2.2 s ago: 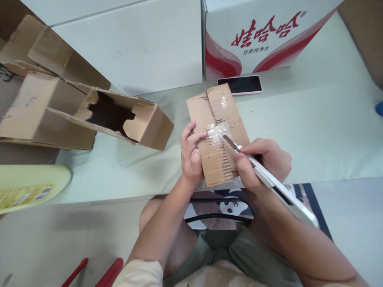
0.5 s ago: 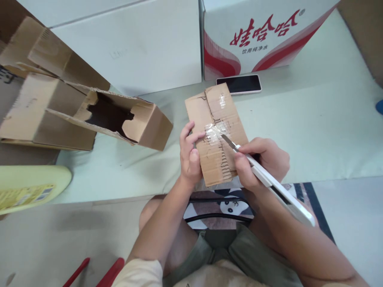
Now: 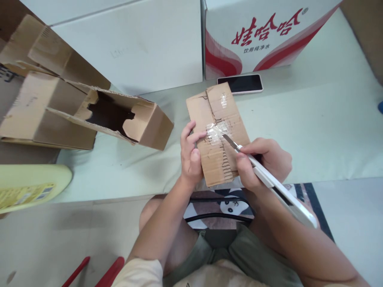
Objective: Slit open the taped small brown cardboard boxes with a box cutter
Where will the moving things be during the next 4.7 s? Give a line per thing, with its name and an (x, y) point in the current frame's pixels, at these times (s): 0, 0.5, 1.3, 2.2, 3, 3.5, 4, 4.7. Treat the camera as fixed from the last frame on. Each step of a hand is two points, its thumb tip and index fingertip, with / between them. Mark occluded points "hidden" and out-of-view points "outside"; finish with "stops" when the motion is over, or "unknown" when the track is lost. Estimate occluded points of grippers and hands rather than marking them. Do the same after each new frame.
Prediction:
small taped brown cardboard box: (218, 134) (219, 134) (219, 134) (218, 135) (206, 130) (225, 123) (227, 116) (232, 118)
white box cutter: (271, 181) (270, 181) (270, 180) (272, 181) (254, 147) (280, 139) (279, 140) (284, 140)
left hand: (196, 151)/(205, 135) (196, 151)/(205, 136) (195, 151)/(206, 135) (206, 158)/(204, 135) (183, 148)/(184, 129) (196, 142)/(195, 129) (205, 156)/(194, 122) unknown
right hand: (238, 153)/(238, 160) (237, 153)/(238, 160) (237, 154)/(238, 159) (240, 154)/(246, 159) (236, 136)/(241, 128) (255, 129)/(269, 122) (256, 124)/(261, 123) (270, 124)/(273, 121)

